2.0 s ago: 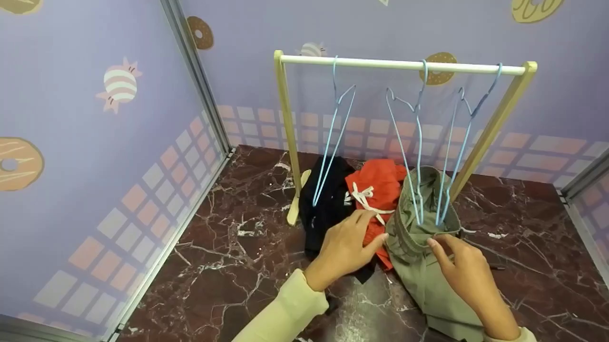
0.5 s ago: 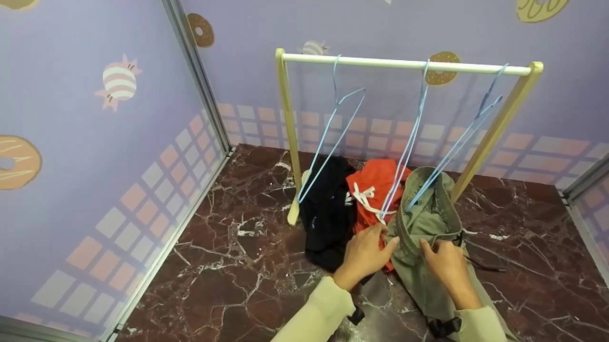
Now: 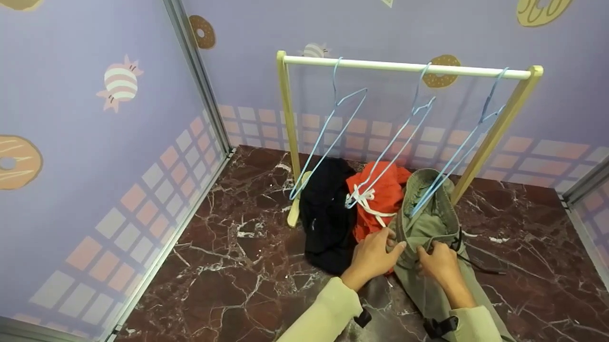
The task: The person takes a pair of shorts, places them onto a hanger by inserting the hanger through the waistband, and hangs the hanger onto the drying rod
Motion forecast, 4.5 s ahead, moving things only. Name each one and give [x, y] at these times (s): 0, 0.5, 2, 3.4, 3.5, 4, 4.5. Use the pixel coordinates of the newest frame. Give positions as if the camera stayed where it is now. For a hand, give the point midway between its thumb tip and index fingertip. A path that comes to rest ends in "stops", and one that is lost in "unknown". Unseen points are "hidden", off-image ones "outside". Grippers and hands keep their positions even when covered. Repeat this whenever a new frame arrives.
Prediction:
olive green shorts: [430, 245] [430, 246] [437, 252] [437, 255] [437, 255] [431, 255] [426, 252]
left hand: [397, 236] [402, 240] [404, 234] [397, 225] [394, 223] [385, 213] [374, 206]
right hand: [419, 244] [422, 243] [418, 243] [427, 267] [429, 270] [436, 283] [457, 288]

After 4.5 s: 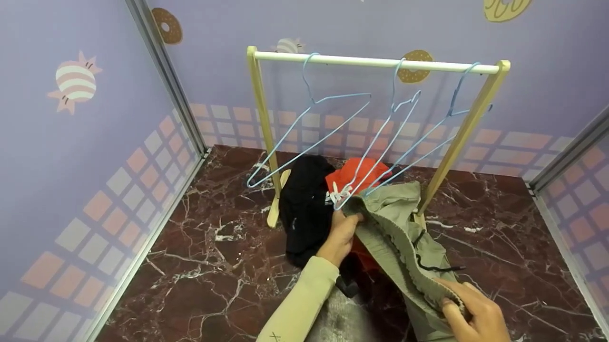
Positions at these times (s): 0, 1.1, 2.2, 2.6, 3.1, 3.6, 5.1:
olive green shorts: [404, 247] [394, 256] [384, 261] [383, 264] [384, 266] [389, 271] [386, 273]
left hand: [353, 203] [334, 217] [324, 231] [325, 241] [341, 245] [343, 249] [352, 249]
right hand: [435, 282] [460, 271] [439, 266] [434, 271] [435, 273] [426, 275] [407, 203]

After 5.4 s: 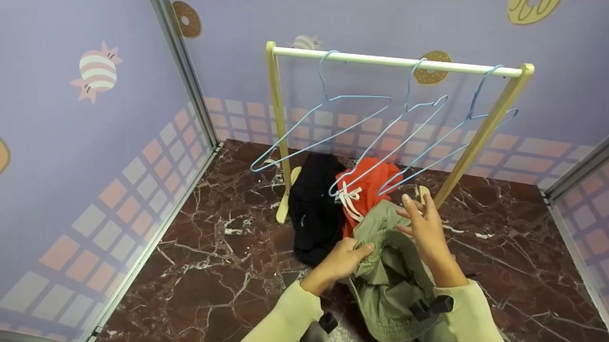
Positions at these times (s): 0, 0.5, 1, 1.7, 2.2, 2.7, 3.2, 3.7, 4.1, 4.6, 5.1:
light blue wire hanger: [455, 141] [455, 141] [455, 141] [453, 141] [452, 142] [453, 136] [452, 127] [443, 136] [441, 145] [443, 154] [450, 161]
right hand: [412, 188] [408, 177] [395, 173] [396, 170] [400, 170] [404, 167] [400, 169] [397, 180] [396, 194] [400, 205] [404, 213]

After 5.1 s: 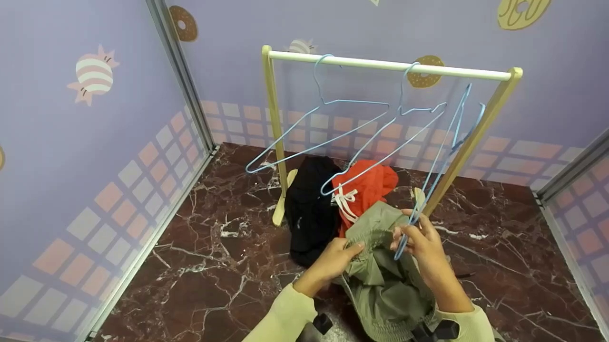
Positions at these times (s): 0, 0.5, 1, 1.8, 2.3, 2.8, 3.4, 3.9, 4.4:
light blue wire hanger: [443, 162] [452, 172] [448, 177] [459, 196] [446, 208] [440, 218] [449, 228] [448, 235] [442, 246]
left hand: [354, 247] [350, 242] [349, 239] [347, 224] [343, 227] [342, 225] [340, 224] stops
right hand: [398, 214] [403, 216] [408, 223] [426, 242] [429, 257] [434, 269] [454, 281] [460, 290] [466, 302]

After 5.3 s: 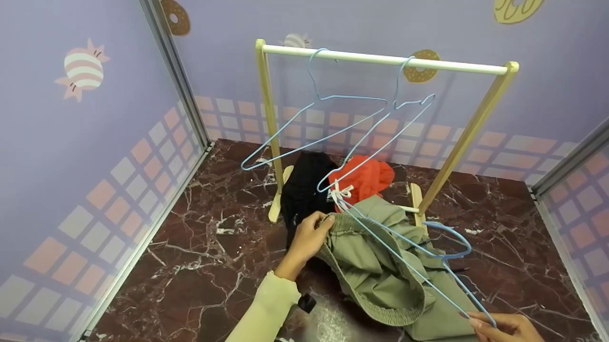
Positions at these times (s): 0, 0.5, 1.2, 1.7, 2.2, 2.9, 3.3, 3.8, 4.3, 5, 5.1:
light blue wire hanger: [426, 260] [422, 271] [406, 283] [396, 274] [393, 271] [389, 269] stops
left hand: [330, 215] [328, 215] [337, 220] [337, 228] [338, 230] [341, 233] [348, 234] [352, 236] [363, 241] [375, 257] [376, 258]
right hand: [463, 313] [469, 321] [462, 326] [450, 320] [451, 325] [450, 323] [447, 322] [445, 320] [444, 320] [440, 318] [439, 318]

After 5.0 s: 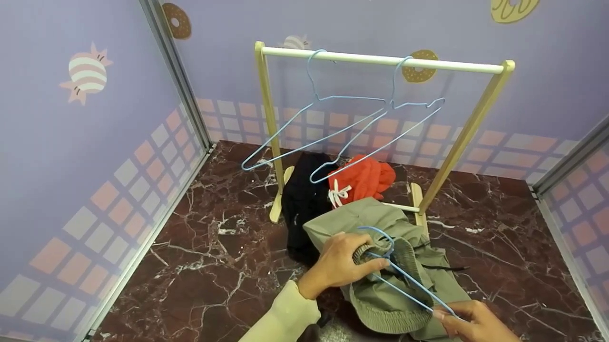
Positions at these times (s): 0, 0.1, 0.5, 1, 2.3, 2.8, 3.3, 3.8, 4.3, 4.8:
olive green shorts: [390, 269] [391, 269] [391, 269] [390, 269] [393, 267] [396, 266] [403, 266] stops
light blue wire hanger: [384, 266] [385, 266] [383, 266] [382, 265] [376, 259] [373, 255] [371, 249] [371, 249] [373, 251] [374, 253]
left hand: [374, 255] [375, 256] [378, 259] [374, 258] [359, 245] [355, 240] [348, 234] [349, 234] [354, 237] [357, 240]
right hand: [440, 316] [439, 316] [430, 309] [435, 291] [424, 286] [444, 276] [470, 270] [481, 265] [481, 261] [471, 261]

